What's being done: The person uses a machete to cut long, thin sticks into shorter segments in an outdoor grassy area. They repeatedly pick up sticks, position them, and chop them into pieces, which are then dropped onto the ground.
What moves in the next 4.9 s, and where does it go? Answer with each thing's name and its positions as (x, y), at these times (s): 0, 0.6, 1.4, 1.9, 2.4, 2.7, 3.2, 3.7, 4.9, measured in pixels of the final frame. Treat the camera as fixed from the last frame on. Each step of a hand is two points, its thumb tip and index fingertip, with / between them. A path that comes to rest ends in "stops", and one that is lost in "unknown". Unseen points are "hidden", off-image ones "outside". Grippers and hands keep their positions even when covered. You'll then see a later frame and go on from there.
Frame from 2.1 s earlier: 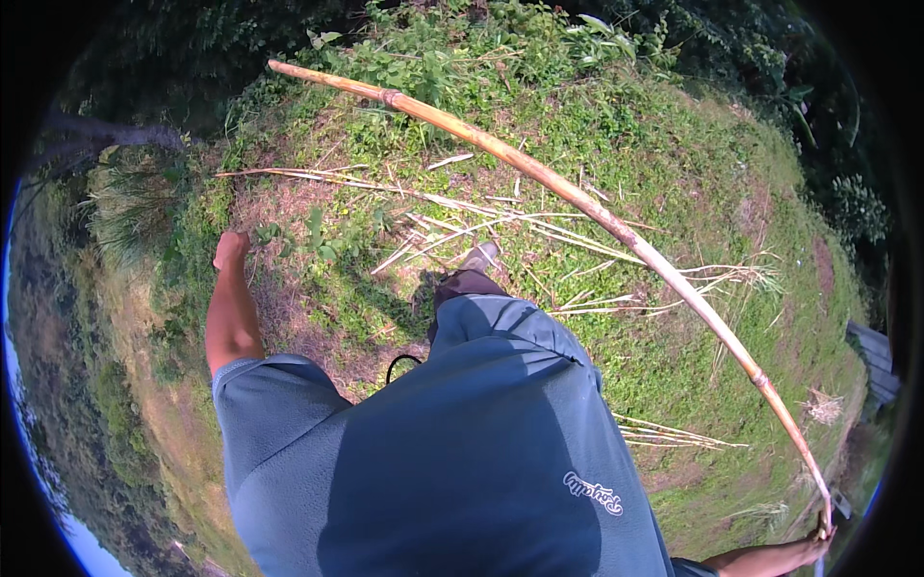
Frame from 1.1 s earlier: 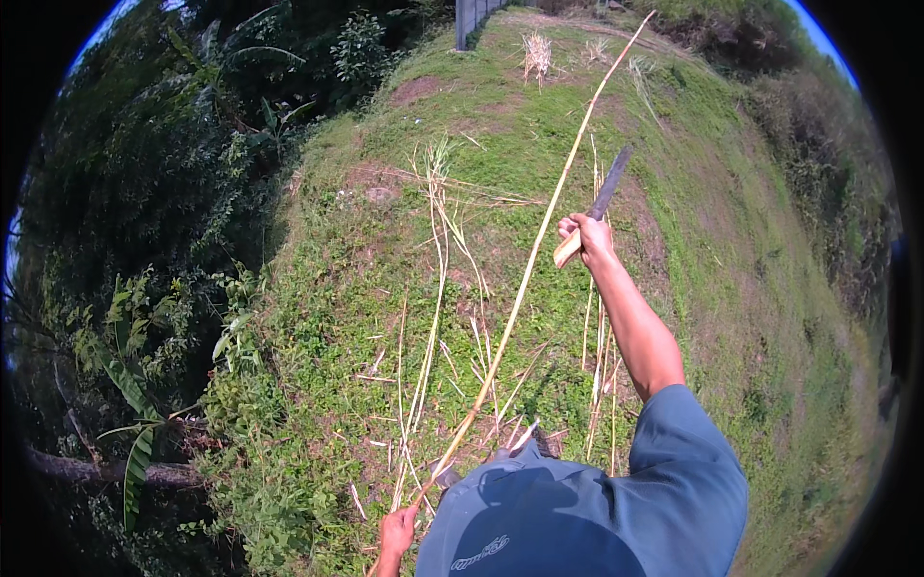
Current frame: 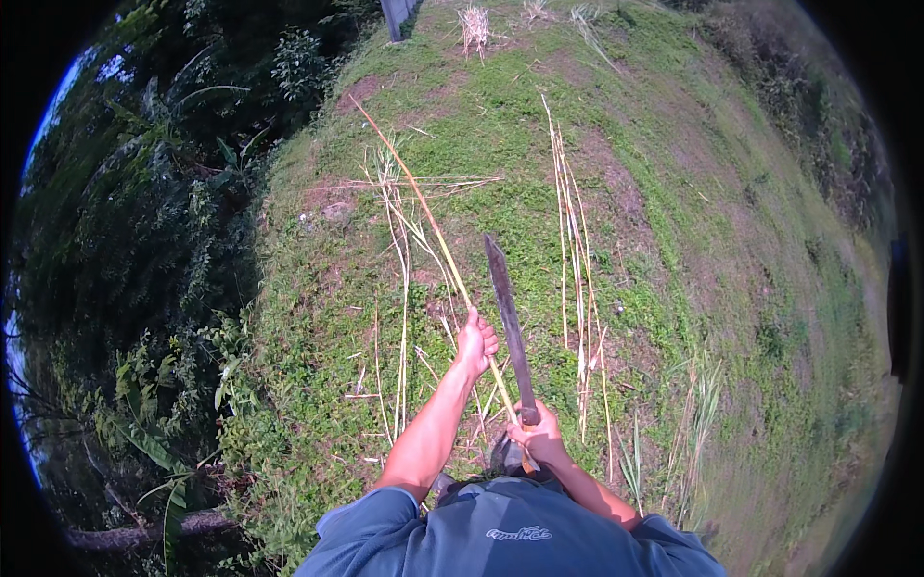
machete with wooden handle: (513, 339) (611, 361) (594, 412) (485, 406) (549, 385) (706, 421) (703, 516) (584, 436) (501, 406)
trimmed yellow-orange cane: (450, 263) (570, 234) (548, 279) hidden hidden hidden hidden hidden hidden
thin dry cane strip: (501, 369) (501, 369) (501, 369) (496, 382) (536, 358) (686, 364) (675, 430) hidden hidden
slender pale stick: (378, 368) (378, 368) (378, 368) (378, 368) (378, 368) (378, 368) (378, 368) (383, 436) (264, 429)
left hand: (471, 307)/(481, 324) (500, 368)/(508, 372) (436, 572)/(441, 575) outside (386, 560)/(389, 566) (405, 520)/(405, 526) (404, 493)/(405, 500) (402, 483)/(397, 480) (322, 514)/(326, 520)
right hand: (509, 427)/(516, 409) (613, 380)/(614, 367) (590, 415)/(597, 412) (488, 433)/(492, 429) (533, 414)/(536, 416) (678, 451)/(683, 454) (687, 522)/(691, 530) (579, 454)/(592, 459) (495, 413)/(500, 403)

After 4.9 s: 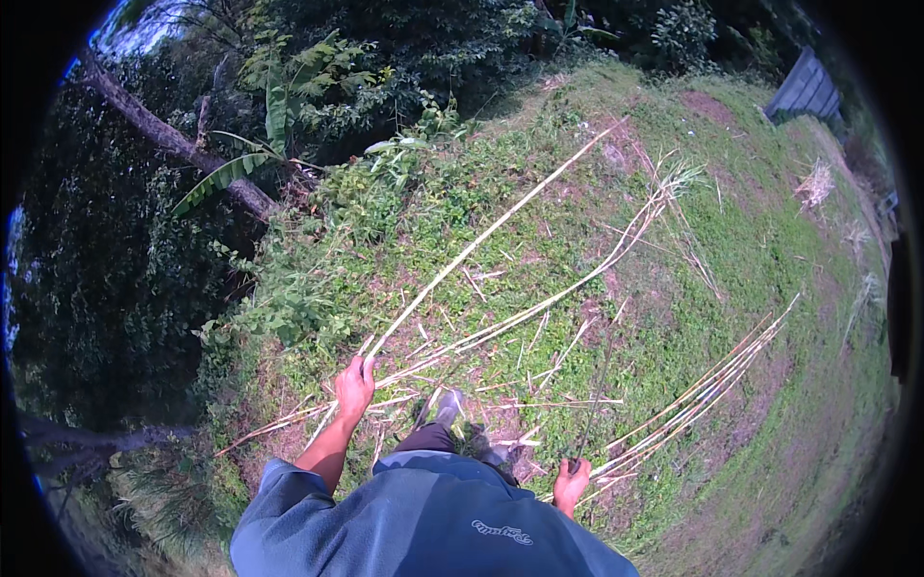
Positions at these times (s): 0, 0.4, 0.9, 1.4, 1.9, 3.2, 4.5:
machete with wooden handle: (573, 464) (583, 424) (549, 500) (560, 482) (544, 438) (577, 376) (580, 359)
slender pale stick: (445, 271) (274, 189) (242, 225) hidden hidden hidden hidden
long yellow-green cane with pale sheaths: (462, 342) (462, 342) (462, 342) (426, 365) (460, 339) (464, 441) (416, 483)
left hand: (371, 361)/(365, 366) (245, 280)/(234, 276) (361, 318)/(362, 319) (409, 374)/(403, 368) (416, 357)/(411, 358) (449, 474)/(454, 488) (249, 497)/(223, 493)
right hand: (564, 463)/(574, 461) (553, 470)/(560, 475) (525, 535)/(532, 543) (537, 504)/(538, 515) (523, 474)/(530, 481) (518, 423)/(524, 419) (542, 364)/(538, 363)

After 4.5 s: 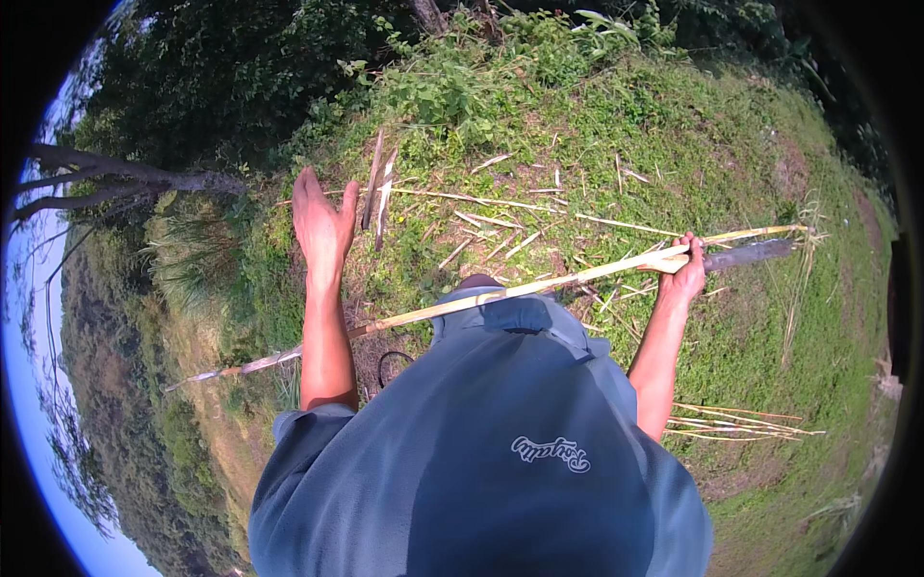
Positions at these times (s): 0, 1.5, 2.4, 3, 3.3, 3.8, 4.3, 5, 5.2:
machete with wooden handle: (729, 258) (685, 250) (701, 271) (700, 280) (718, 282) (707, 274) (680, 284) (530, 174) (573, 185)
long yellow-green cane with pale sheaths: (484, 299) (302, 264) (265, 295) (297, 263) (360, 262) (276, 310) (286, 306) (317, 205) (319, 236)
left hand: (349, 182)/(317, 169) (192, 287)/(197, 285) (172, 316)/(184, 323) (198, 288)/(221, 302) (170, 339)/(182, 335) (167, 336)/(170, 322) (174, 320)/(174, 312) (267, 215)/(275, 215) (244, 230)/(253, 247)
right hand: (697, 239)/(694, 236) (655, 225)/(649, 224) (674, 251)/(669, 251) (674, 251)/(669, 252) (694, 259)/(686, 257) (684, 247)/(676, 246) (661, 262)/(655, 264) (486, 218)/(490, 223) (504, 222)/(512, 227)

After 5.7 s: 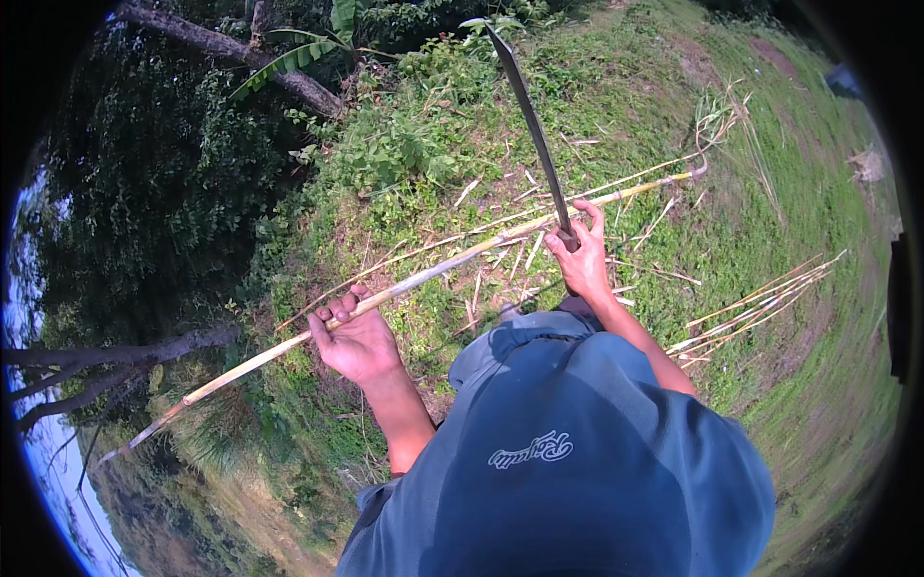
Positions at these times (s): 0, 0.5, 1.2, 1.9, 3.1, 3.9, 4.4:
machete with wooden handle: (540, 144) (617, 157) (514, 133) (537, 110) (662, 176) (653, 173) (619, 184)
long yellow-green cane with pale sheaths: (411, 281) (393, 244) (386, 238) (369, 238) (436, 265) (450, 271) (444, 309)
left hand: (310, 318)/(325, 320) (238, 325)/(247, 306) (245, 317)/(267, 328) (234, 359)/(247, 333) (267, 359)/(277, 354) (308, 363)/(321, 363) (313, 403)/(327, 401)
right hand: (547, 237)/(560, 232) (606, 235)/(601, 230) (560, 192)/(557, 218) (559, 168)/(552, 198) (652, 217)/(642, 232) (616, 194)/(622, 205) (585, 210)/(591, 216)

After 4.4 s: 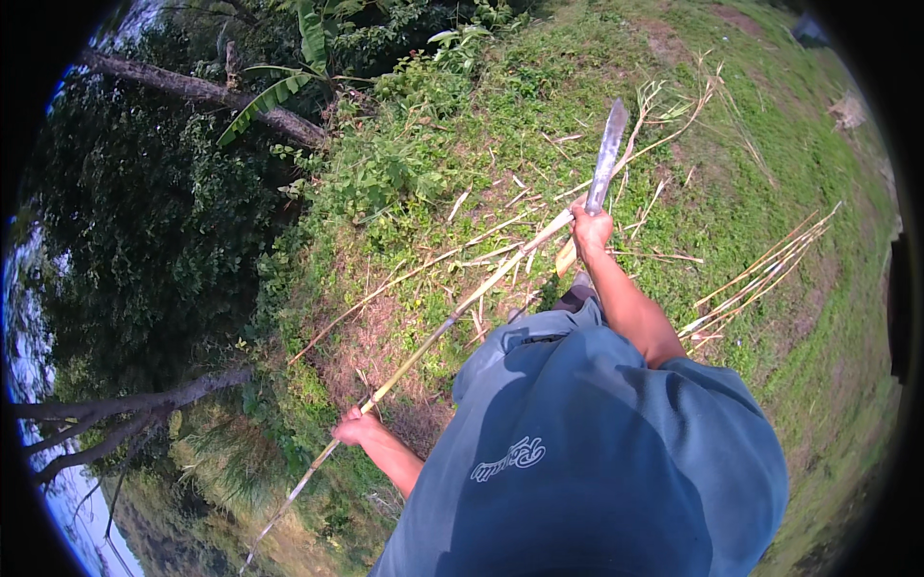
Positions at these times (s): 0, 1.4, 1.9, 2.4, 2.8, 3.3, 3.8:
machete with wooden handle: (602, 173) hidden (693, 336) (665, 105) (644, 110) (624, 96) (617, 112)
long yellow-green cane with pale sheaths: (448, 322) (345, 251) (299, 229) (475, 289) (494, 314) (488, 324) (581, 222)
leafy cane top: hidden (597, 114) (589, 168) stops
left hand: (332, 430)/(345, 426) (258, 307)/(278, 313) (208, 334)/(225, 340) (368, 366)/(373, 370) (397, 369)/(396, 380) (538, 235)/(539, 229) (591, 200)/(574, 177)

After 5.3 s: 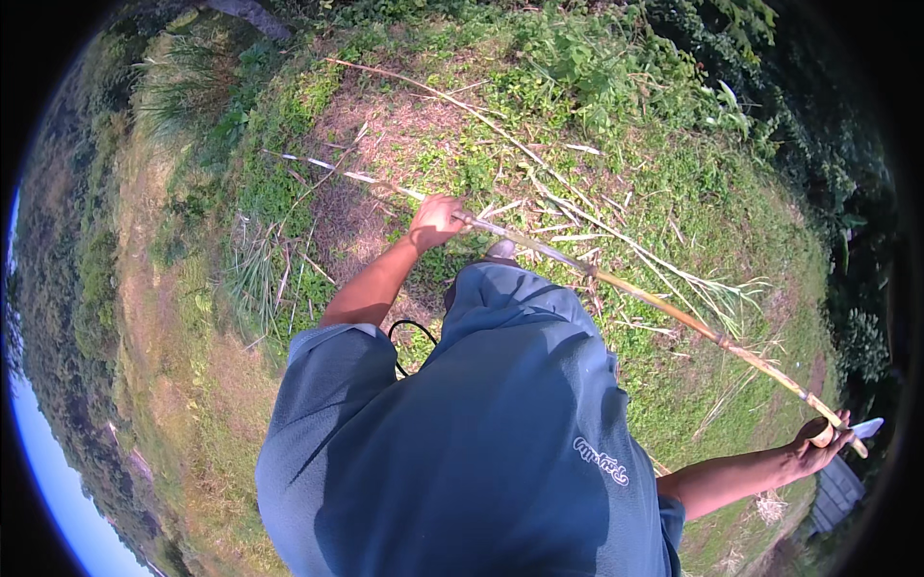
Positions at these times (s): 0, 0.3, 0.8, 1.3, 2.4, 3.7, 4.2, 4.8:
machete with wooden handle: (855, 430) (836, 465) (772, 364) (835, 456) (687, 452) (440, 494) (550, 528) (579, 411)
long yellow-green cane with pale sheaths: (563, 260) (606, 285) (675, 303) (701, 346) (800, 353) (583, 501) (605, 518) (629, 476)
left hand: (463, 224)/(460, 215) (465, 212)/(453, 216) (603, 279)/(597, 270) (484, 246)/(471, 239) (865, 389)/(842, 396) (591, 509)/(587, 507) (625, 375)/(615, 374) (424, 277)/(424, 267)
right hand: (844, 440)/(845, 415) (831, 452)/(833, 438) (726, 332)/(726, 336) (821, 420)/(817, 426) (643, 437)/(640, 440) (451, 456)/(439, 452) (561, 504)/(551, 501) (568, 404)/(552, 409)

